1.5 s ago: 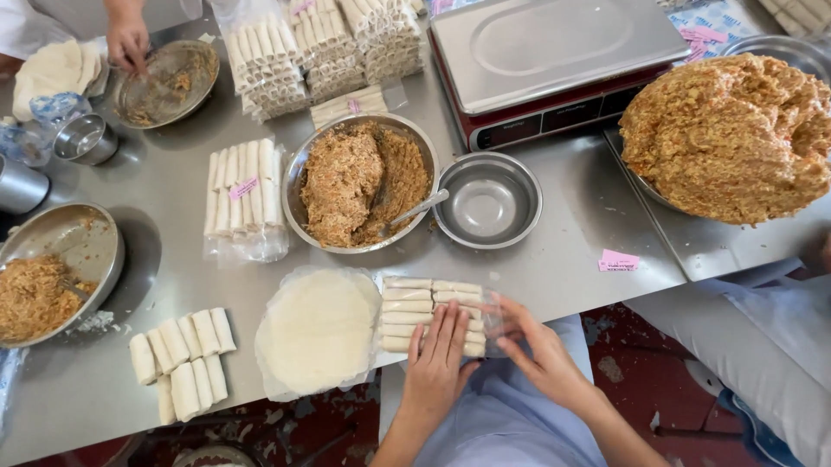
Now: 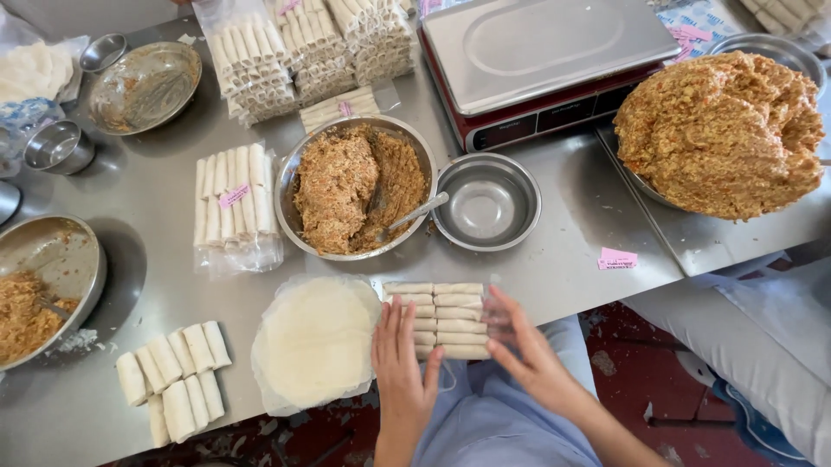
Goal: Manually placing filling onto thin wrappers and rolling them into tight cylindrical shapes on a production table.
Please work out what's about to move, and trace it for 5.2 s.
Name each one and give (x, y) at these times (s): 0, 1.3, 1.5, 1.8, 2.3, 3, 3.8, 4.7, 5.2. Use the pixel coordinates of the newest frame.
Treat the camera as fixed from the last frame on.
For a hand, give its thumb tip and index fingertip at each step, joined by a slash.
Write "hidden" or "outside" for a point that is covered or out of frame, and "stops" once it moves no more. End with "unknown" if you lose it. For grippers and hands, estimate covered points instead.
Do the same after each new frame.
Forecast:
clear bag of spring rolls: (438, 319) (435, 320) (436, 320) (436, 320) (434, 321) (434, 321) (508, 337) (505, 70) (505, 70)
left hand: (437, 347)/(411, 306) (469, 354)/(461, 319) (468, 353)/(458, 317) (506, 369)/(483, 313) (428, 363)/(414, 329) (447, 369)/(437, 337) (408, 380)/(394, 354) (417, 362)/(421, 344) (447, 368)/(465, 361)
right hand: (487, 342)/(492, 288) (486, 343)/(478, 294) (489, 341)/(488, 285) (500, 351)/(508, 287) (500, 343)/(499, 288) (486, 365)/(499, 292) (516, 292)/(485, 294) (568, 147)/(567, 149) (578, 158)/(576, 160)

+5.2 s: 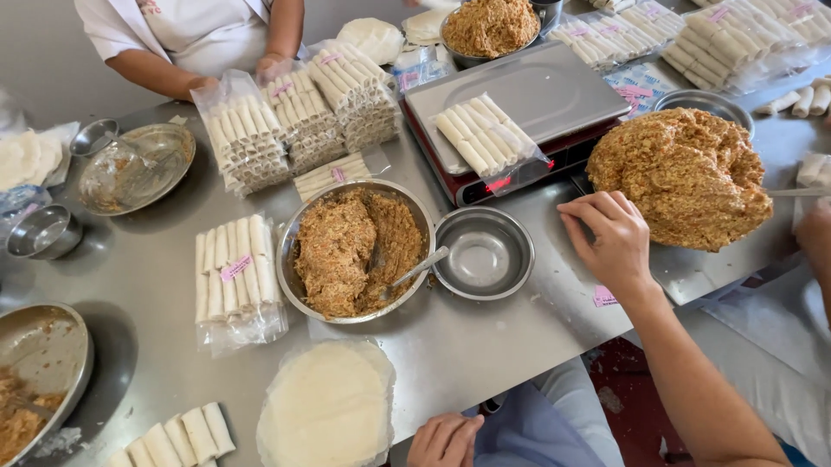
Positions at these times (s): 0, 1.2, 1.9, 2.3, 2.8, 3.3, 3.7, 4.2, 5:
clear bag of spring rolls: (490, 139) (451, 363) (459, 371) (454, 375) (454, 375) (455, 377) (448, 379) (449, 370) (448, 373)
pink printed label: (604, 297) (604, 297) (600, 299) (577, 322) (539, 360) (530, 359) hidden hidden (461, 370)
left hand: (464, 426)/(481, 418) (455, 408)/(417, 362) (497, 379)/(453, 330) (541, 380)/(532, 340) (545, 361)/(531, 330) (515, 347)/(507, 342) (530, 348)/(514, 341) (489, 404)/(463, 364) (479, 384)/(448, 341)
right hand: (564, 210)/(562, 211) (556, 342)/(542, 331) (606, 304)/(605, 307) (599, 311)/(598, 314) (547, 372)/(551, 352) (542, 365)/(525, 355) (509, 393)/(482, 379) (503, 385)/(463, 359) (498, 361)/(476, 330)

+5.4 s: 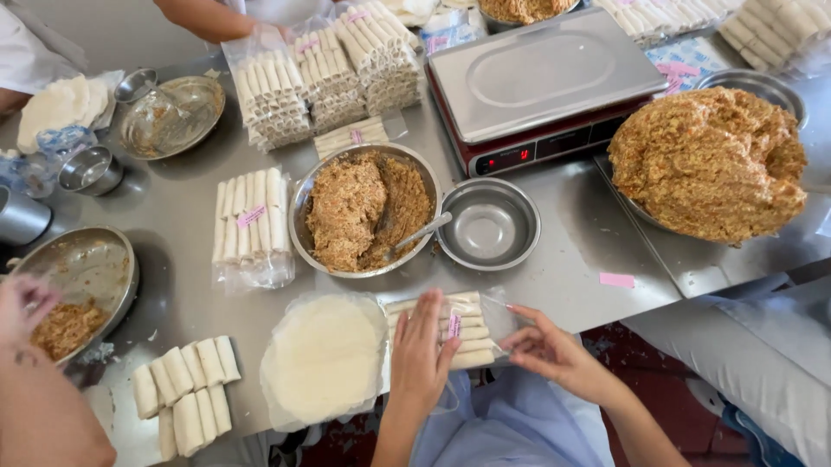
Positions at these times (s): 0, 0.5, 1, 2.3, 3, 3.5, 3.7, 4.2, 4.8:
clear bag of spring rolls: (444, 332) (440, 333) (438, 333) (503, 100) (502, 98) (540, 170) (493, 287) (433, 325) (435, 324)
pink printed label: (453, 327) (453, 327) (453, 327) (515, 98) (515, 98) (509, 209) (505, 278) (448, 324) (448, 324)
left hand: (457, 334)/(438, 295) (413, 366)/(399, 332) (408, 367)/(392, 332) (408, 374)/(407, 352) (425, 368)/(425, 348) (416, 371)/(417, 349) (401, 364)/(405, 340) (438, 365)/(419, 328) (468, 369)/(430, 323)
right hand: (515, 361)/(506, 308) (497, 326)/(501, 275) (506, 313)/(490, 277) (536, 131)/(532, 118) (533, 131)/(529, 104) (552, 112)/(547, 127) (488, 234)/(482, 244) (526, 300)/(517, 289) (488, 342)/(495, 275)

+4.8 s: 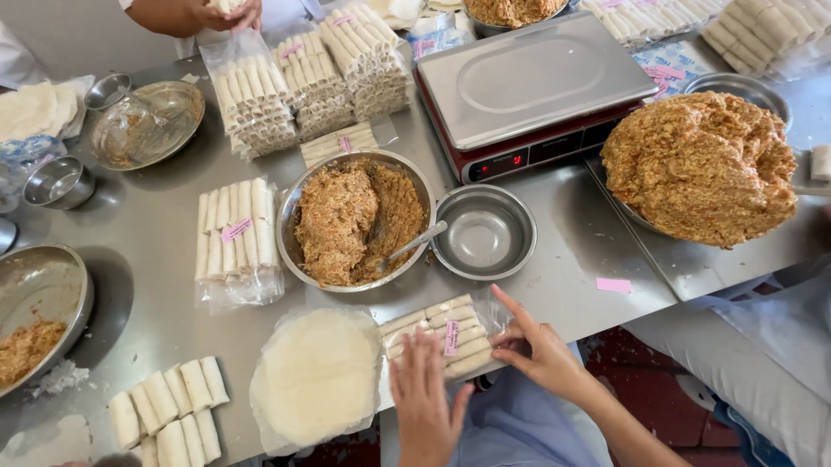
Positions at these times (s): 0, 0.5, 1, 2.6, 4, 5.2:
clear bag of spring rolls: (438, 340) (437, 341) (434, 349) (322, 140) (333, 140) (333, 140)
pink printed label: (451, 337) (451, 337) (451, 337) (330, 140) (339, 140) (339, 140)
thin round wrapper: (316, 376) (316, 376) (316, 376) (301, 357) (445, 334) (447, 338)
metal fork: (415, 243) (415, 243) (415, 243) (415, 243) (415, 243) (400, 256)
left hand: (472, 384)/(432, 339) (469, 395)/(431, 351) (423, 411)/(403, 375) (330, 381)/(329, 364) (414, 346)/(401, 312) (407, 342)/(401, 331)
right hand: (492, 356)/(496, 287) (500, 353)/(496, 289) (494, 328)/(464, 321) (374, 104)/(340, 101) (441, 277)/(425, 269) (410, 251)/(414, 241)

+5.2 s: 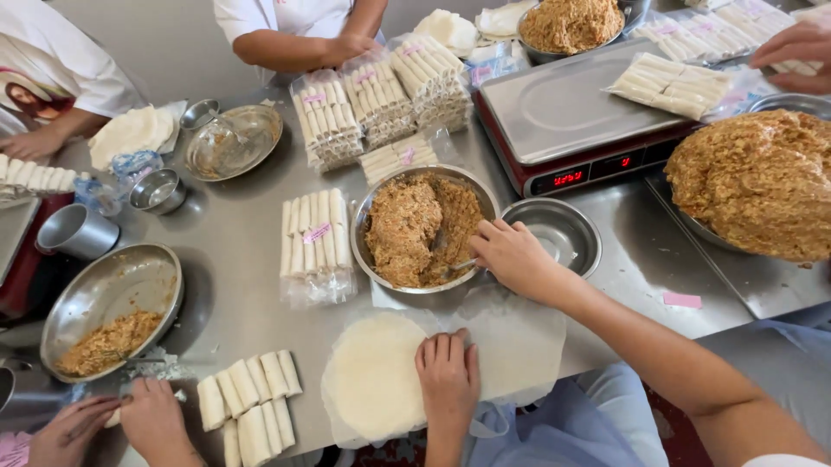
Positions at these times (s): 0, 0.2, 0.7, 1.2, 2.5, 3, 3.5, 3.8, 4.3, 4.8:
metal fork: (465, 265) (460, 219) hidden hidden (458, 230) (451, 232) (444, 234) (450, 233) (458, 231) (467, 229)
left hand: (474, 347)/(467, 336) (474, 348)/(468, 339) (472, 346)/(469, 337) (423, 299)/(411, 294) (426, 295)/(416, 292) (427, 294)/(417, 291) (426, 294)/(416, 293) (426, 303)/(419, 295) (431, 316)/(417, 297) (428, 315)/(416, 294)
right hand: (476, 260)/(479, 251) (509, 213)/(487, 205) (492, 219)/(481, 218) (442, 215)/(412, 215) (497, 227)/(480, 222) (414, 180)/(411, 183) (468, 226)/(454, 228) (478, 173)/(468, 173) (478, 225)/(461, 234) (487, 209)/(485, 211)

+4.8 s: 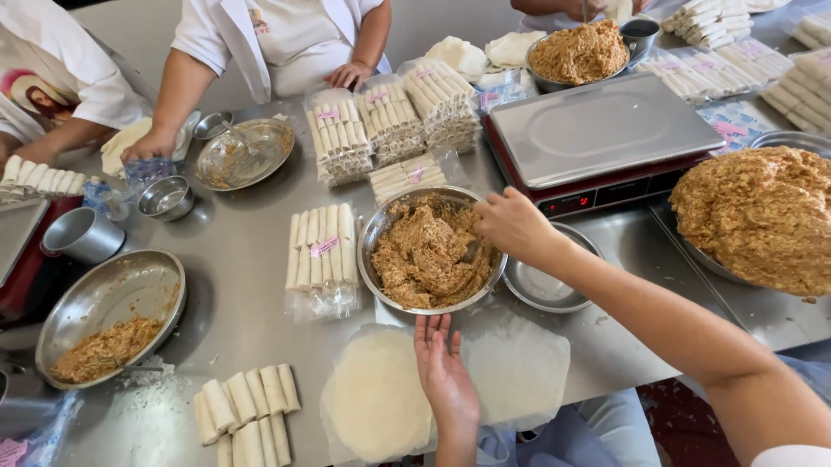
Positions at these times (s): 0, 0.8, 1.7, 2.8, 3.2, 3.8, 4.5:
metal fork: (473, 249) (447, 235) (460, 280) (449, 225) (458, 246) (474, 282) (541, 365)
left hand: (433, 334)/(420, 312) (430, 335)/(410, 313) (430, 335)/(409, 317) (426, 334)/(406, 315) (427, 333)/(407, 313) (438, 399)/(441, 377) (518, 429)/(506, 409)
right hand: (493, 231)/(491, 233) (444, 217)/(440, 222) (502, 266)/(477, 269) (468, 205)/(476, 217) (464, 268)/(459, 260) (485, 279)/(483, 281) (570, 360)/(560, 353)

